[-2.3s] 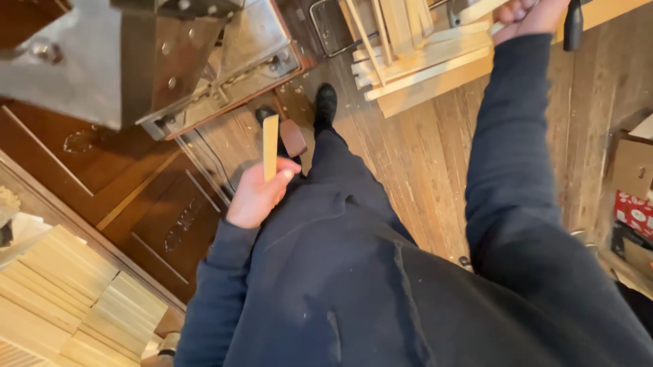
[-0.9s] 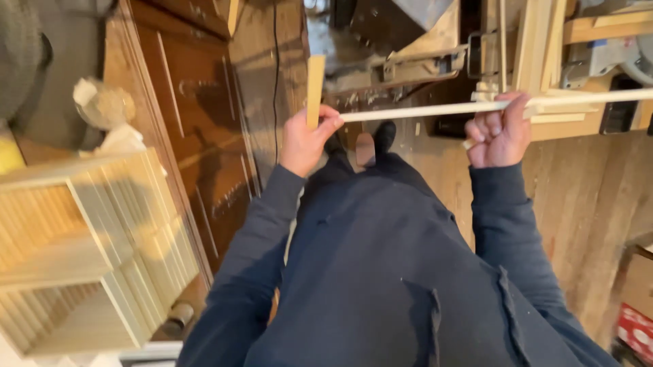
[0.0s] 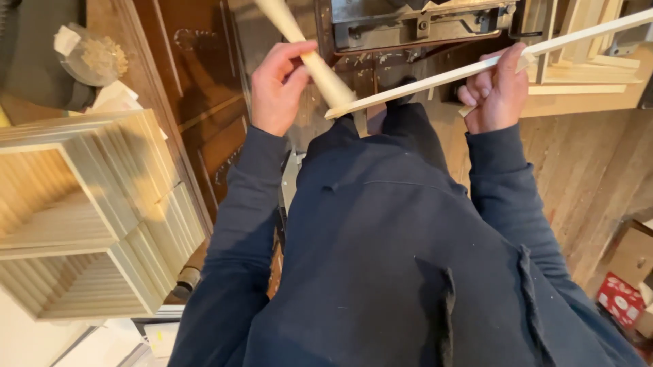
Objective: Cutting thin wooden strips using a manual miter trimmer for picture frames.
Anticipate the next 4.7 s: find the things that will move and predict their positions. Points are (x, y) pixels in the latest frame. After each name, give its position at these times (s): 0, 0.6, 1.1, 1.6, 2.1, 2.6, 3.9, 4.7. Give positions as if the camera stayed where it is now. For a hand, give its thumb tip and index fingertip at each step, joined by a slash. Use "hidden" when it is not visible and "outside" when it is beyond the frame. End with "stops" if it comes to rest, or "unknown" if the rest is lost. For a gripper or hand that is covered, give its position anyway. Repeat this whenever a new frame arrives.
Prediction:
long thin wooden strip: (495, 63) (493, 58) (485, 63) (484, 68) (488, 67) (495, 33) hidden outside
short mitered wooden piece: (306, 53) (324, 58) (311, 61) (375, 138) (368, 119) (378, 59) hidden hidden
small thin wooden stick: (469, 108) (462, 107) (461, 109) (461, 101) (460, 104) (502, 68) (516, 46) hidden
left hand: (308, 72)/(313, 46) (319, 79)/(314, 73) (308, 69)/(313, 50) (354, 128)/(356, 133) (352, 123)/(350, 118) (354, 72)/(349, 55) (354, 7)/(357, 0) (363, 19)/(346, 8)
right hand: (526, 50)/(492, 68) (513, 47)/(481, 64) (512, 48)/(480, 65) (468, 70)/(451, 86) (467, 70)/(449, 90) (538, 14)/(510, 28) outside/(533, 4) (384, 34)/outside

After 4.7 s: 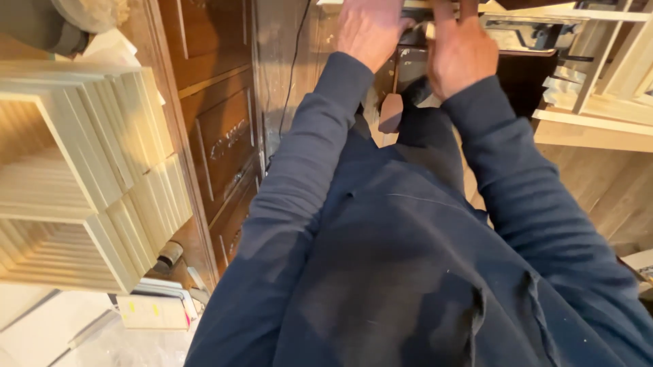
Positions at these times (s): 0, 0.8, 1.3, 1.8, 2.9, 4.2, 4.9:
long thin wooden strip: (488, 8) (457, 13) (454, 15) (453, 12) outside outside outside
short mitered wooden piece: hidden (359, 5) (357, 6) hidden hidden outside outside
small thin wooden stick: hidden (424, 27) (418, 27) (422, 27) (442, 15) hidden hidden
left hand: (412, 19)/(397, 4) (324, 15)/outside (322, 16)/(318, 6) (324, 16)/(319, 5) (436, 22)/(445, 3) outside outside
right hand: (436, 42)/(436, 3) (430, 32)/(423, 9) (425, 31)/(417, 11) (424, 31)/(418, 12) (435, 27)/outside (406, 29)/outside (413, 19)/outside

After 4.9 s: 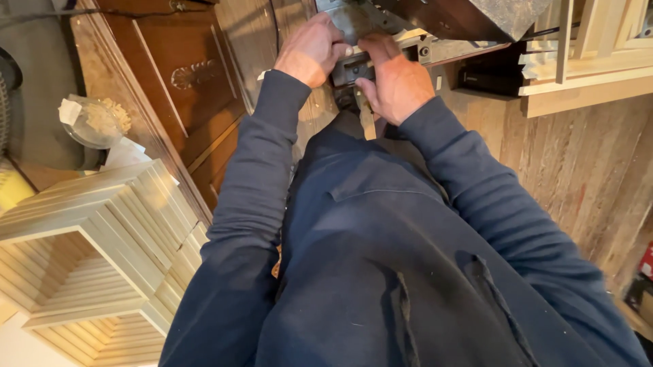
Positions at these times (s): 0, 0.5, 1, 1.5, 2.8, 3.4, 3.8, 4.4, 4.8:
short mitered wooden piece: (351, 49) (348, 35) (352, 48) (362, 40) (368, 40) (367, 38) (369, 36) (392, 35) (400, 31)
left hand: (347, 48)/(342, 43) (340, 40)/(335, 27) (346, 41)/(349, 38) (354, 43)/(353, 37) (358, 43)/(354, 39) (360, 40)/(353, 39) (359, 39)/(355, 39) (387, 38)/(378, 32) (391, 36)/(383, 29)
right hand: (361, 83)/(366, 43) (367, 80)/(365, 48) (371, 75)/(363, 46) (431, 77)/(434, 68) (580, 10)/outside (578, 11)/outside (572, 11)/outside outside (551, 3)/outside

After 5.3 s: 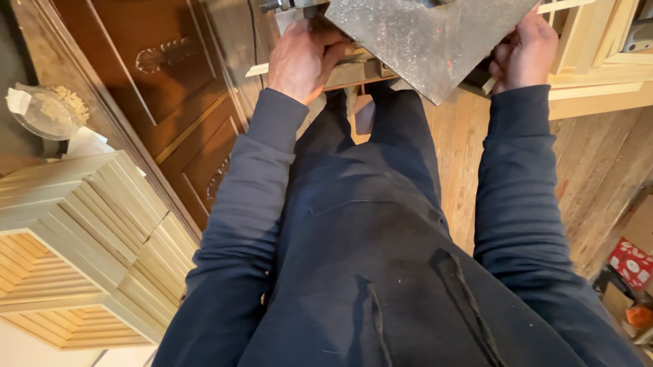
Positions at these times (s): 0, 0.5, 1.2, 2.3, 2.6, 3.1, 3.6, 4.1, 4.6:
long thin wooden strip: (365, 51) (374, 46) (406, 45) (408, 41) (410, 35) (413, 32) (414, 31) (421, 29) (415, 36)
small thin wooden stick: (490, 86) (490, 87) (408, 155) (424, 149) (468, 62) hidden hidden hidden hidden
left hand: (346, 47)/(344, 38) (346, 46)/(342, 41) (348, 42)/(339, 41) (349, 39)/(337, 40) (349, 41)/(338, 41) (343, 40)/(344, 30) (339, 45)/(338, 25) (338, 45)/(342, 19) (339, 42)/(340, 19)
right hand: (533, 3)/(516, 27) (542, 7)/(513, 26) (403, 137)/(404, 150) (423, 156)/(419, 137) (474, 70)/(478, 56) (463, 10)/outside (455, 34)/(458, 16) (458, 30)/(459, 17) (456, 40)/(446, 25)

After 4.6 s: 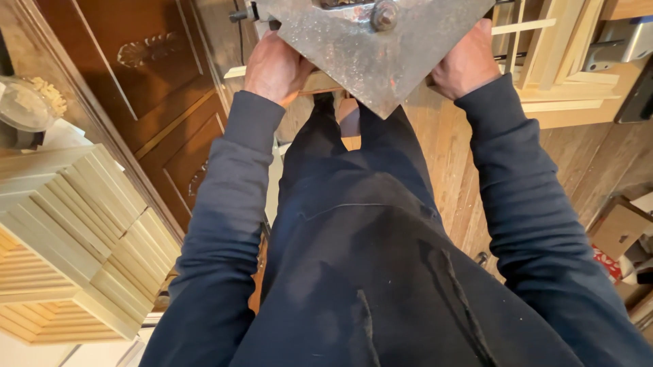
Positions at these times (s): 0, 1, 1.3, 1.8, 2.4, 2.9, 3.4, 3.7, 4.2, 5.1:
long thin wooden strip: (390, 48) (349, 55) (341, 61) (334, 61) (228, 76) (229, 79) (232, 79) (232, 79) (232, 80) (236, 81)
left hand: (314, 52)/(315, 30) (326, 56)/(313, 49) (323, 56)/(308, 49) (320, 55)/(308, 46) (321, 57)/(316, 49) (320, 57)/(315, 43) (323, 57)/(321, 45) (323, 57)/(322, 47) (325, 58)/(323, 46) (323, 62)/(314, 43)
right hand: (431, 53)/(420, 38) (384, 79)/(390, 40) (411, 74)/(415, 51) (419, 71)/(418, 58) (413, 61)/(409, 42) (415, 57)/(423, 41) (416, 59)/(423, 47) (414, 57)/(423, 41) (415, 59)/(424, 43) (420, 59)/(432, 38)

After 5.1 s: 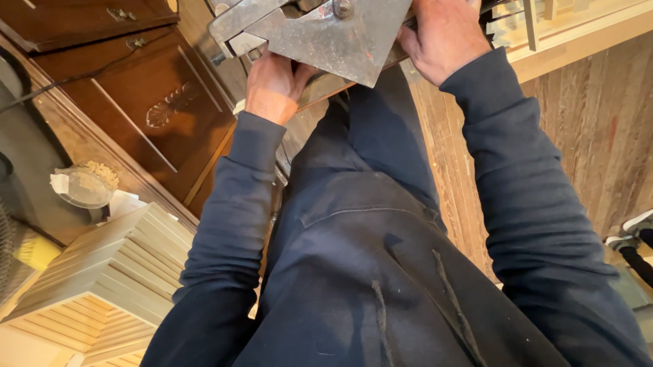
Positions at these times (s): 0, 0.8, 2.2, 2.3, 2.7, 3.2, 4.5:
long thin wooden strip: (240, 106) (236, 106) (331, 59) (332, 53) (337, 55) (331, 60) (325, 62)
short mitered wooden piece: hidden hidden hidden hidden (319, 53) (315, 59) (301, 60)
left hand: (314, 65)/(301, 50) (312, 61)/(307, 57) (311, 62)/(296, 60) (309, 60)/(293, 59) (308, 63)/(290, 59) (305, 66)/(294, 57) (292, 68)/(283, 64)
right hand: (404, 31)/(410, 6) (409, 33)/(403, 19) unknown

